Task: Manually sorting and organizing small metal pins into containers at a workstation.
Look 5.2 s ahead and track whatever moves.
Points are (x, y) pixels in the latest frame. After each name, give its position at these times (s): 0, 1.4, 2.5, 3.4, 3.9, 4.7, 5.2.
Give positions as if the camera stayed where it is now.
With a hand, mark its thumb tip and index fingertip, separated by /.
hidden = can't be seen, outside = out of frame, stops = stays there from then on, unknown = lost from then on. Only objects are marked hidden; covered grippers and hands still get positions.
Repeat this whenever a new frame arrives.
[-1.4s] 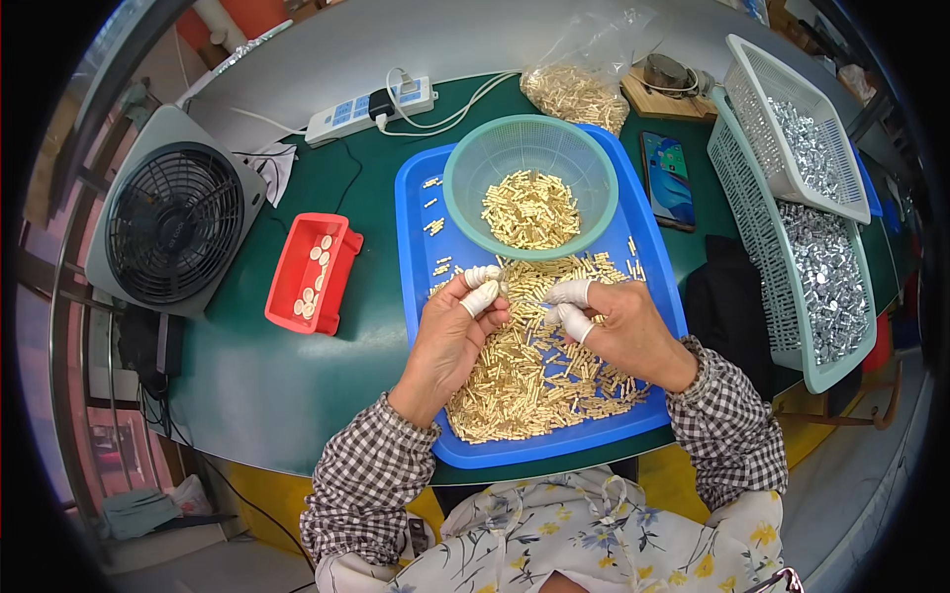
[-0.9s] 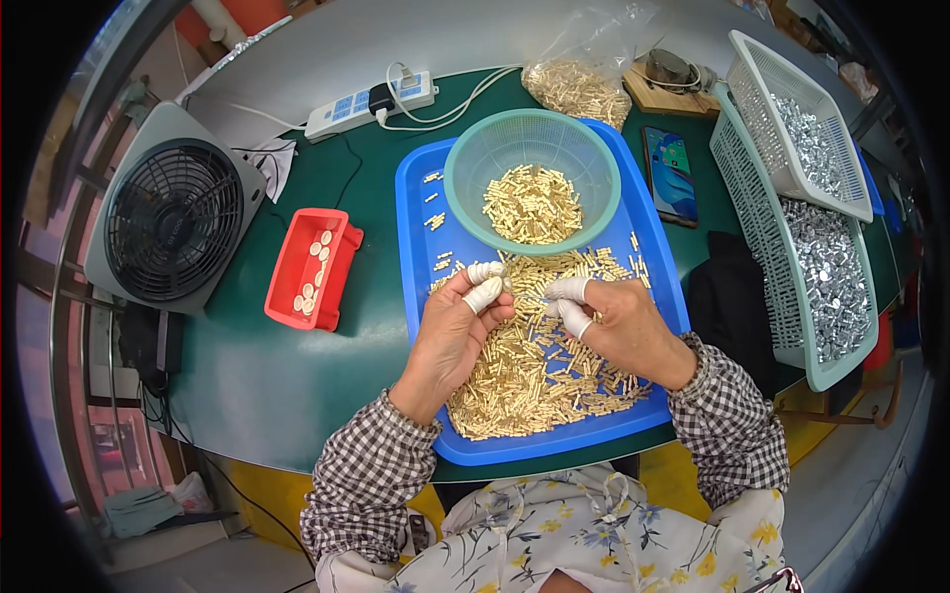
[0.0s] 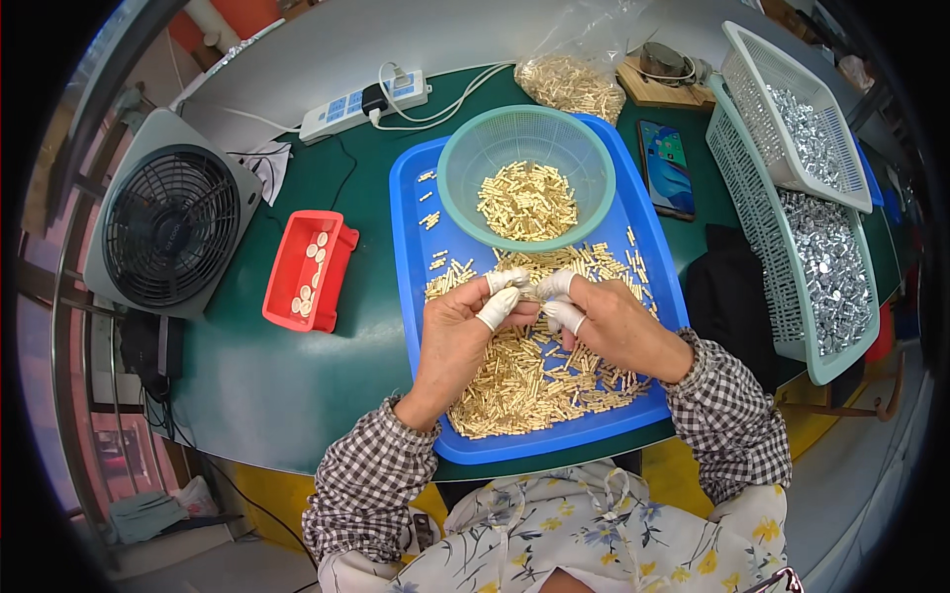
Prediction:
thin metal needle: hidden (557, 290) (556, 302) (616, 235) hidden hidden hidden
left hand: (507, 290)/(517, 269) (522, 294)/(528, 277) (530, 304)/(515, 257) (556, 329)/(560, 311) (654, 347)/(670, 338) (706, 365)/(713, 356) (711, 380)/(718, 371)
right hand: (555, 311)/(544, 298) (580, 304)/(564, 284) (576, 307)/(556, 288) (638, 242)/(614, 217) (705, 295)/(696, 282) (748, 317)/(740, 304) (773, 332)/(764, 326)

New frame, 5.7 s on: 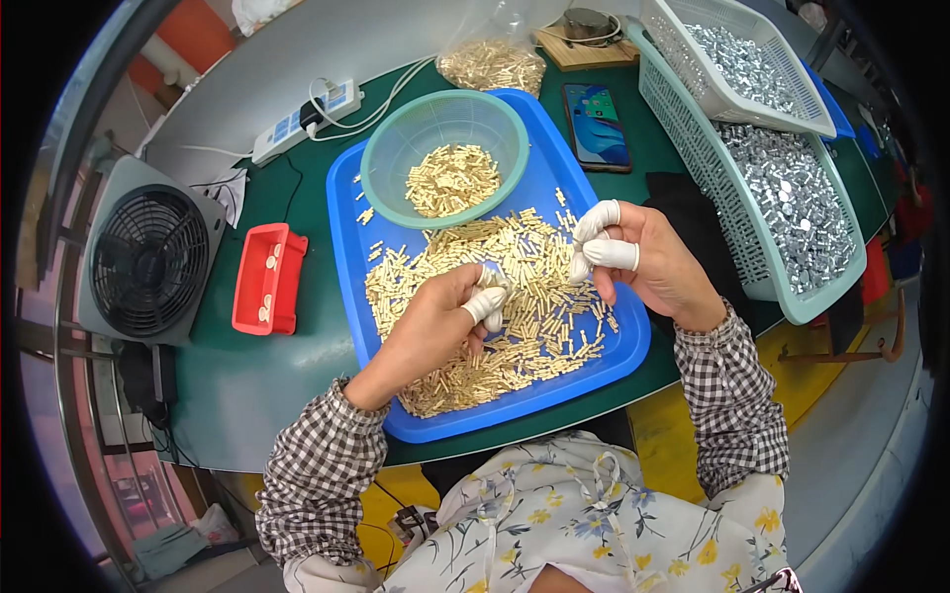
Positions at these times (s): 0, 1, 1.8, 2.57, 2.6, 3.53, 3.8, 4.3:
small bunch of brass pins: (506, 289) (367, 236) (370, 247) (370, 249) (372, 249) (349, 243) stops
left hand: (499, 303)/(499, 302) (359, 240)/(374, 238) (357, 252)/(373, 251) (356, 255)/(370, 251) (360, 257)/(373, 252) (334, 245)/(352, 240) stops
right hand: (589, 247)/(578, 243) (405, 222)/(396, 217) (400, 250)/(388, 238) (404, 263)/(391, 251) (405, 264)/(391, 251) (384, 260)/(377, 253) stops

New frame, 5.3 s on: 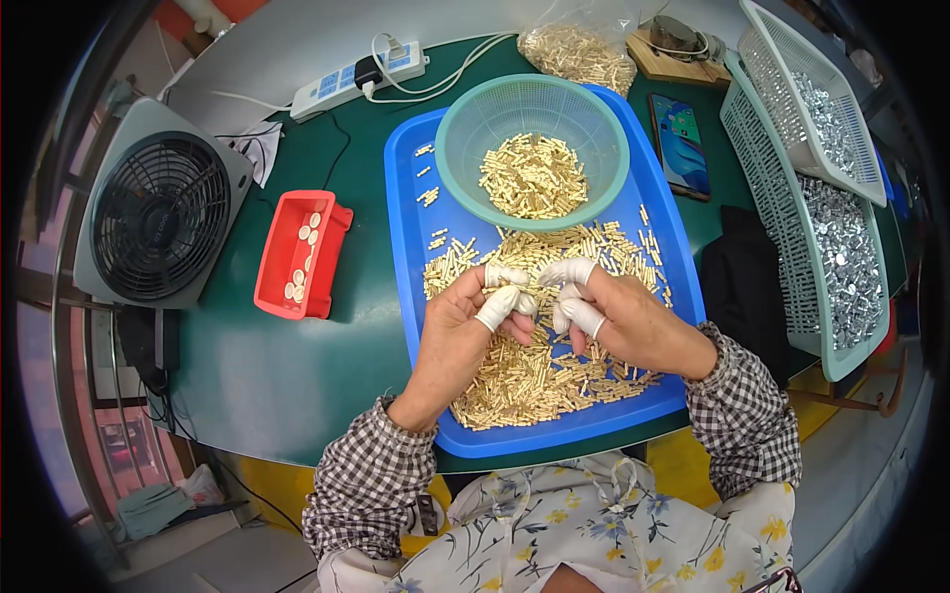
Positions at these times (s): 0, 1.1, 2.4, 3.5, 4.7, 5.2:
small bunch of brass pins: hidden hidden (551, 306) (542, 285) stops
left hand: (511, 293)/(522, 280) (500, 315)/(522, 308) (524, 327)/(531, 318) (513, 288)/(544, 275) (522, 279)/(541, 285) (526, 284)/(543, 279)
right hand: (574, 311)/(549, 286) (621, 186)/(587, 152) (589, 325)/(572, 304) (587, 305)/(572, 296) (598, 302)/(590, 290) (593, 308)/(589, 296)

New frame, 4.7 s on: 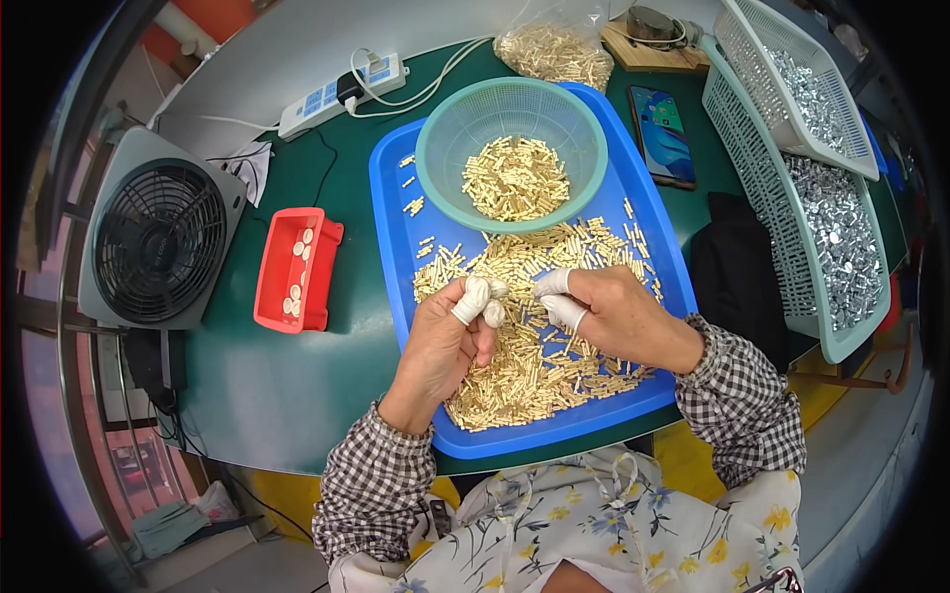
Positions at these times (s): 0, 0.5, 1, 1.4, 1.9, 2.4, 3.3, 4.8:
small bunch of brass pins: (500, 286) (503, 291) (508, 304) (496, 298) (489, 297) (484, 299) (471, 307) (475, 303)
left hand: (478, 289)/(499, 292) (483, 293)/(501, 287) (497, 307)/(499, 283) (480, 303)/(484, 285) (477, 304)/(481, 285) (476, 308)/(479, 281) (453, 310)/(466, 278) (454, 302)/(471, 276)
right hand: (552, 306)/(545, 295) (549, 312)/(546, 301) (547, 320)/(537, 299) (554, 313)/(527, 288) (553, 298)/(529, 276) (552, 281)/(529, 261) (534, 329)/(506, 302) (532, 343)/(521, 328)

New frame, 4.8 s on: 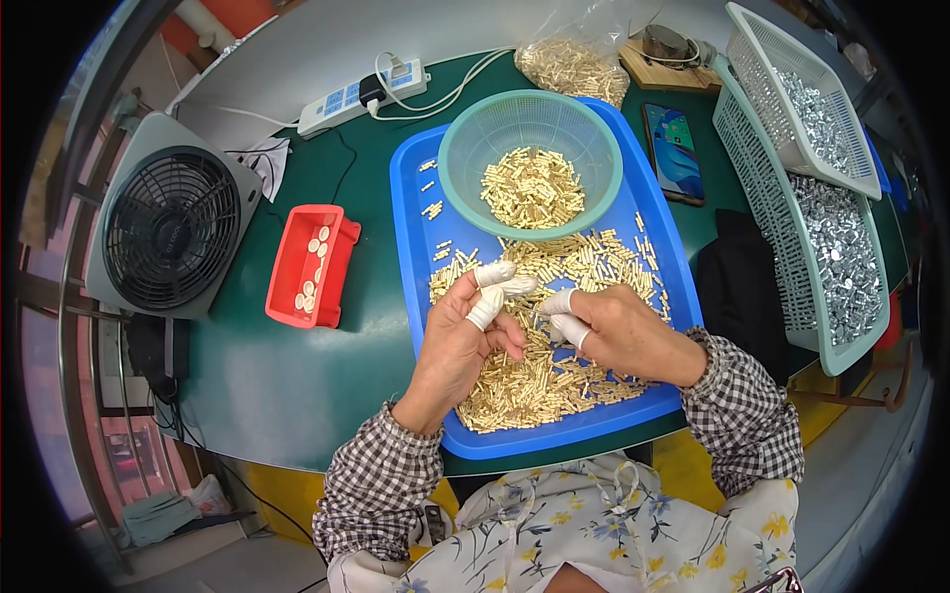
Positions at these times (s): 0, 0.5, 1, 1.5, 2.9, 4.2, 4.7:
small bunch of brass pins: (512, 292) (518, 298) (557, 318) hidden hidden hidden hidden
small bunch of brass pins: hidden hidden hidden hidden (570, 311) (555, 315) (548, 302)
thin metal needle: hidden hidden hidden (614, 270) (587, 312) hidden (570, 308)
left hand: (495, 290)/(508, 268) (506, 303)/(510, 301) (541, 323)/(545, 313) (564, 352)/(574, 331) (547, 325)/(550, 314) (536, 325)/(542, 307) (528, 307)/(537, 294)
right hand: (564, 331)/(554, 317) (567, 327)/(557, 313) (567, 326)/(549, 298) (627, 284)/(609, 253) (603, 322)/(588, 304) (581, 329)/(568, 310) (586, 321)/(574, 304)

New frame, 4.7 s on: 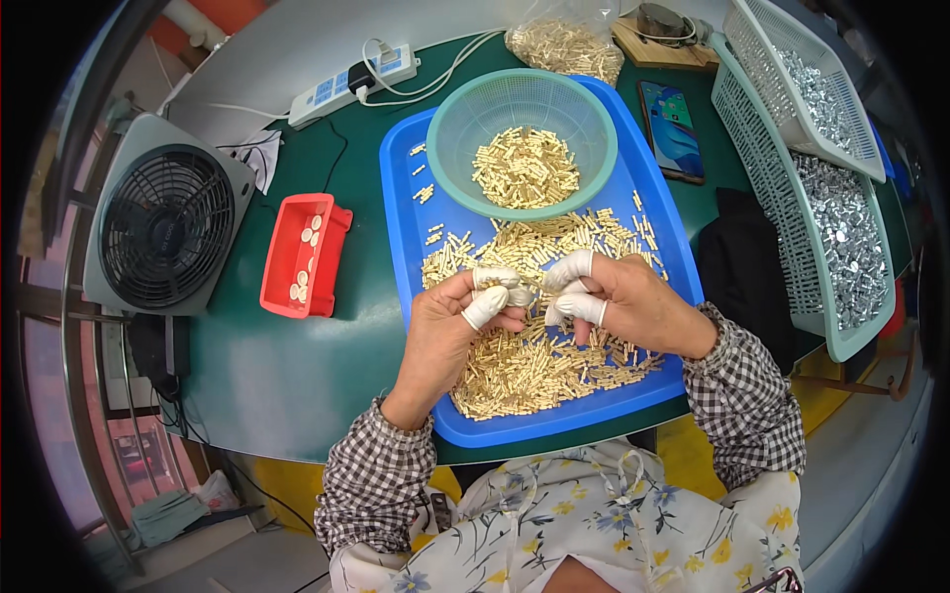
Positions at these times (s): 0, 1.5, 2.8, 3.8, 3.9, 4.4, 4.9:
small bunch of brass pins: (522, 288) (495, 305) (499, 294) (500, 298) (502, 302) (514, 298) hidden
thin metal needle: (548, 294) (509, 303) hidden hidden hidden (525, 295) (515, 276)
left hand: (500, 294)/(512, 279) (470, 320)/(487, 300) (477, 321)/(482, 295) (478, 321)/(479, 305) (477, 320)/(479, 303) (485, 315)/(495, 293) (451, 323)/(462, 301)
right hand: (565, 308)/(552, 289) (531, 312)/(512, 293) (530, 311)/(517, 294) (538, 318)/(518, 300) (537, 317)/(518, 300) (542, 303)/(519, 282) (533, 279)/(509, 260)

